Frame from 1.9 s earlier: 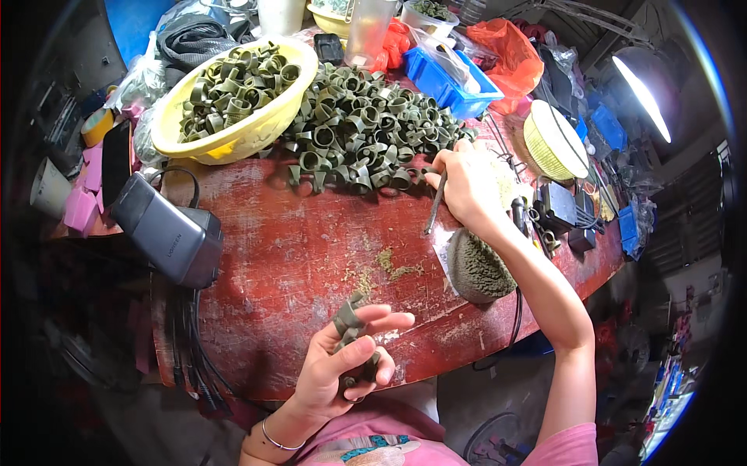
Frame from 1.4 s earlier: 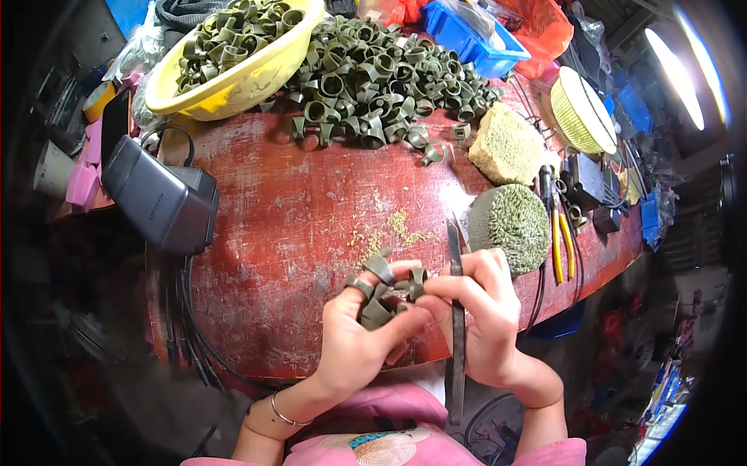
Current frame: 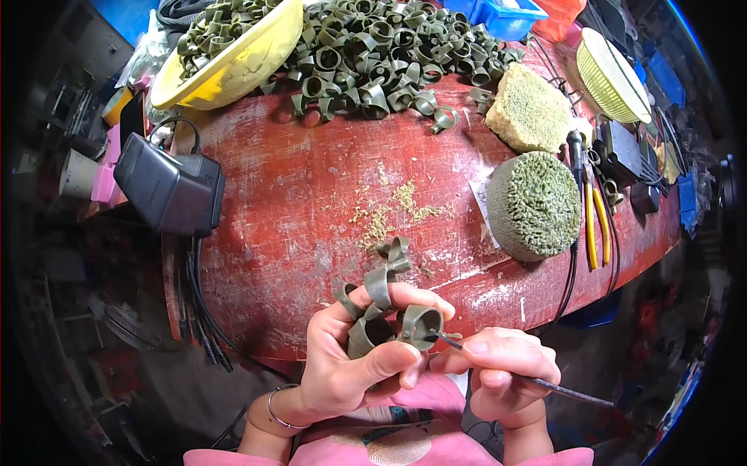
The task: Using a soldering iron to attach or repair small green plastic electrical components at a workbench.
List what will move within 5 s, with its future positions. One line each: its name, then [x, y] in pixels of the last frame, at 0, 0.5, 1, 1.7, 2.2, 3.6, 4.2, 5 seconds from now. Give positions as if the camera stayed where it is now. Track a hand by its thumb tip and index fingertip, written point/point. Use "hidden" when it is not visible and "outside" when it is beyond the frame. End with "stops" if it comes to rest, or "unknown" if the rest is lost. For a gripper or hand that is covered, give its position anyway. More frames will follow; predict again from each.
flat metal scraping knife: [525, 377] [531, 393] [545, 380] [556, 379] [509, 413] [526, 357] [516, 349] [544, 414]
bunch of green rings: [371, 315] [373, 326] [382, 324] [404, 323] [397, 313] [410, 326] [397, 347] [398, 349]
green square-faced ring: [420, 326] [430, 338] [437, 336] [451, 339] [445, 329] [456, 342] [454, 357] [453, 355]
left hand: [419, 350]/[423, 295] [423, 361]/[436, 302] [432, 355]/[441, 298] [463, 355]/[453, 314] [455, 346]/[447, 308] [468, 361]/[462, 321] [449, 365]/[456, 321] [452, 368]/[458, 322]
right hand: [468, 373]/[460, 346] [497, 410]/[484, 365] [494, 391]/[503, 353] [507, 379]/[498, 350] [462, 421]/[470, 382] [470, 360]/[483, 330] [468, 361]/[480, 339] [492, 401]/[459, 390]

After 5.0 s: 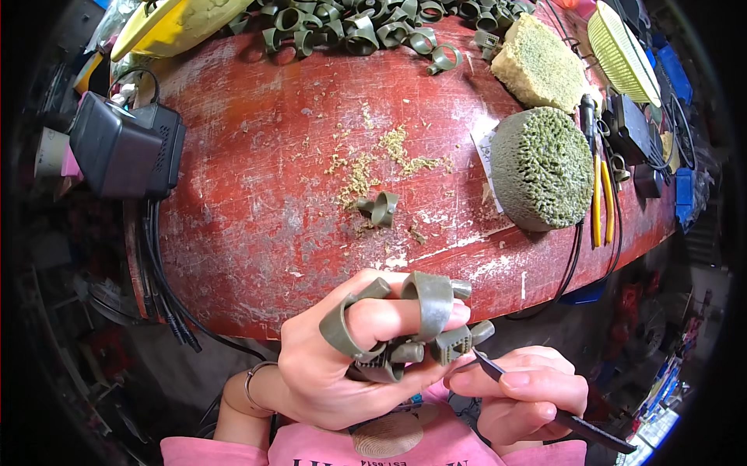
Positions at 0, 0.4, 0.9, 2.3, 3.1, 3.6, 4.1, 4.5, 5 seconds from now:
flat metal scraping knife: [549, 411] [544, 407] [550, 416] [542, 414] [552, 413] [553, 424] [552, 420] [571, 406] [437, 273]
bunch of green rings: [385, 336] [384, 335] [395, 342] [393, 347] [409, 355] [408, 353] [413, 353] [412, 355] [344, 326]
green square-faced ring: [453, 344] [451, 340] [460, 344] [455, 349] [470, 359] [471, 357] [472, 358] [473, 360] [379, 346]
left hand: [449, 357]/[463, 305] [442, 351]/[452, 304] [441, 358]/[452, 313] [454, 366]/[453, 323] [465, 380]/[470, 337] [466, 375]/[466, 327] [461, 379]/[469, 331] [464, 382]/[477, 324] [382, 413]/[404, 296]
right hand: [492, 394]/[454, 378] [509, 411]/[514, 370] [515, 403]/[521, 376] [525, 408]/[518, 377] [465, 380]/[458, 361] [501, 396]/[493, 397] [520, 391]/[502, 394] [546, 402]/[519, 373] [397, 235]/[417, 210]

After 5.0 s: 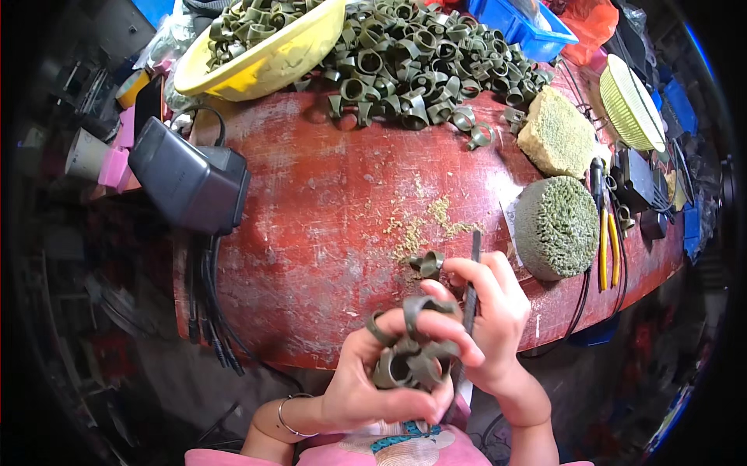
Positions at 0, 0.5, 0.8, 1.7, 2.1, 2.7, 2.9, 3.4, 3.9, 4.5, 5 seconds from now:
flat metal scraping knife: [469, 315] [488, 376] [525, 368] [559, 383] [560, 382] [552, 410] [555, 397] [563, 392] [630, 274] [613, 221] [570, 353]
black soldering iron: [598, 172] [598, 172] [598, 172] [598, 172] [598, 172] [598, 172] [598, 172] [598, 172] [598, 172] [627, 168] [574, 309]
bunch of green rings: [406, 349] [374, 316] [387, 324] [409, 331] [414, 337] [412, 342] [415, 345] [422, 341] [419, 308] [417, 298] [427, 300]
green square-faced ring: [427, 266] [443, 324] [436, 333] [456, 344] [458, 355] [461, 359] [465, 361] [468, 354] [463, 313] [456, 298] [471, 306]
left hand: [433, 413]/[450, 328] [432, 351]/[421, 294] [440, 358]/[444, 306] [445, 355]/[470, 319] [438, 356]/[473, 332] [458, 370]/[469, 336] [470, 378]/[465, 342] [471, 359]/[478, 341] [448, 332]/[453, 287] [453, 319]/[446, 272] [472, 328]/[462, 287]
right hand: [438, 284]/[456, 264] [435, 344]/[448, 330] [477, 344]/[487, 301] [528, 394]/[509, 358] [496, 390]/[506, 360] [498, 421]/[503, 383] [489, 397]/[505, 370] [523, 398]/[520, 372] [639, 214]/[628, 202] [612, 185]/[624, 170] [551, 320]/[575, 326]

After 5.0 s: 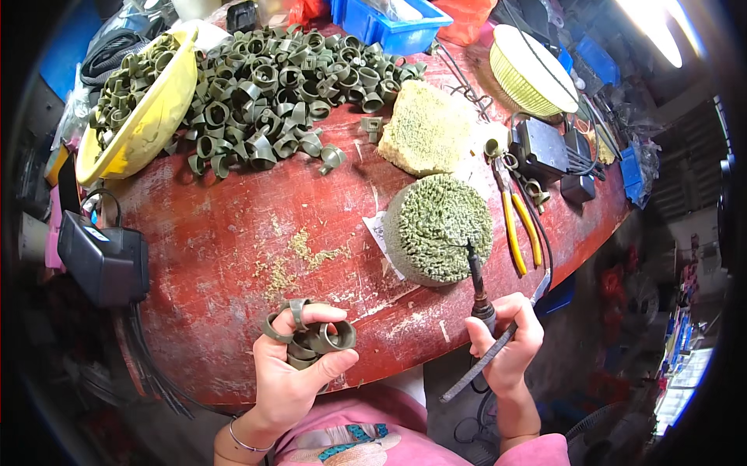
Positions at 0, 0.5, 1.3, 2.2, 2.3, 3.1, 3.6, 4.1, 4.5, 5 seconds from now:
flat metal scraping knife: [495, 348] [490, 359] [454, 383] [451, 382] [452, 383] [452, 381] [490, 352] [486, 351] [451, 388] [450, 387]
black soldering iron: [482, 308] [479, 311] [427, 364] [425, 364] [426, 364] [427, 363] [474, 316] [470, 315] [423, 370] [424, 367]
green square-faced ring: [336, 337] [340, 328] [351, 323] [349, 322] [351, 322] [352, 320] [344, 323] [339, 323] [351, 323] [354, 323]
right hand: [463, 321]/[494, 320] [458, 329]/[489, 326] [401, 388]/[438, 367] [400, 387]/[437, 365] [400, 387]/[437, 365] [400, 387]/[436, 365] [455, 329]/[482, 328] [451, 330]/[479, 328] [399, 392]/[434, 372] [399, 390]/[436, 369]

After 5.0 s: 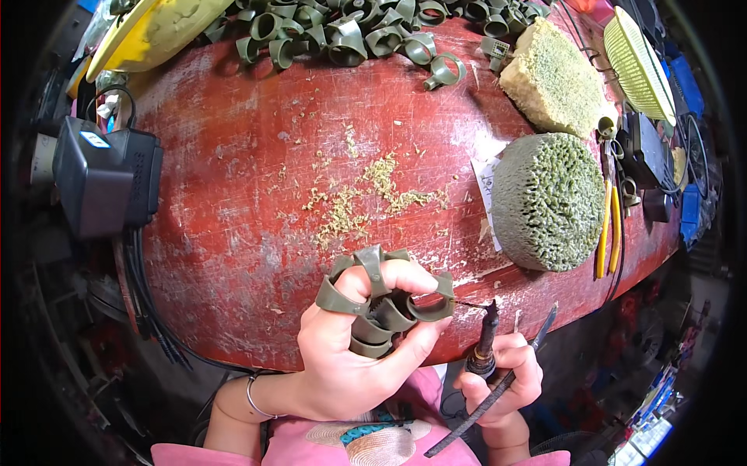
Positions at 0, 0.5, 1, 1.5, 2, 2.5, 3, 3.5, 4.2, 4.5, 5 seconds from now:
flat metal scraping knife: [500, 387] [501, 387] [502, 387] [501, 388] [500, 386] [502, 387] [540, 372] [583, 297] [615, 187] [601, 143] [545, 395]
black soldering iron: [482, 359] [483, 359] [484, 359] [484, 360] [480, 358] [486, 362] [546, 325] [599, 238] [632, 122] [608, 115] [608, 138]
bunch of green rings: [370, 308] [370, 306] [369, 305] [371, 306] [371, 305] [369, 306] [372, 314] [381, 316] [358, 326] [346, 319] [340, 342]
green square-faced ring: [432, 298] [431, 298] [431, 297] [434, 298] [431, 297] [431, 298] [441, 308] [446, 321] [420, 334] [420, 324] [418, 358]
left hand: [430, 324]/[419, 284] [432, 326]/[420, 282] [433, 323]/[417, 280] [438, 327]/[419, 284] [436, 325]/[421, 283] [439, 327]/[419, 282] [423, 338]/[416, 285] [437, 353]/[426, 287] [417, 358]/[402, 311] [408, 352]/[401, 296] [393, 381]/[407, 321]
right hand: [443, 378]/[490, 362] [443, 379]/[489, 363] [444, 380]/[490, 363] [441, 380]/[490, 362] [439, 378]/[489, 360] [445, 381]/[489, 362] [531, 338]/[545, 335] unknown

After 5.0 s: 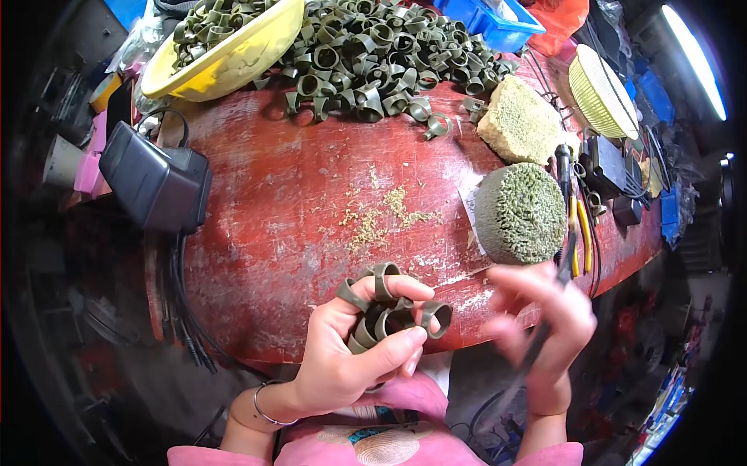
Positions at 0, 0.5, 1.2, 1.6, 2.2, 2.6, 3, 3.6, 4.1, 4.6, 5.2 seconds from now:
flat metal scraping knife: [537, 344] [485, 381] [483, 388] [527, 373] [505, 337] [505, 337] [499, 334] [499, 330] [520, 292] [461, 178] [519, 260]
bunch of green rings: [376, 312] [360, 338] [387, 342] [385, 336] [380, 346] [383, 347] [378, 346] [374, 343] [341, 316] [194, 26] [198, 28]
green square-faced ring: [434, 319] [439, 337] [447, 352] [436, 347] [441, 358] [444, 355] [440, 353] [438, 346] [390, 323] hidden hidden
green ring with stem: [437, 125] [437, 125] [437, 125] [437, 125] [437, 125] [437, 125] [437, 125] [437, 125] [437, 125] [455, 152] [486, 205]
left hand: [418, 339]/[424, 293] [423, 364]/[408, 317] [442, 375]/[440, 321] [440, 366]/[434, 322] [441, 371]/[429, 330] [442, 373]/[428, 327] [441, 372]/[426, 333] [437, 363]/[423, 331] [399, 346]/[379, 298] [211, 39]/[201, 29] [193, 13]/[185, 19]
right hand: [488, 314]/[506, 265] [433, 355]/[457, 311] [438, 362]/[461, 311] [548, 390]/[499, 311] [456, 363]/[467, 340] [463, 361]/[470, 334] [463, 361]/[472, 333] [457, 353]/[467, 325] [441, 245]/[438, 224] [446, 147]/[463, 143] [474, 226]/[501, 225]

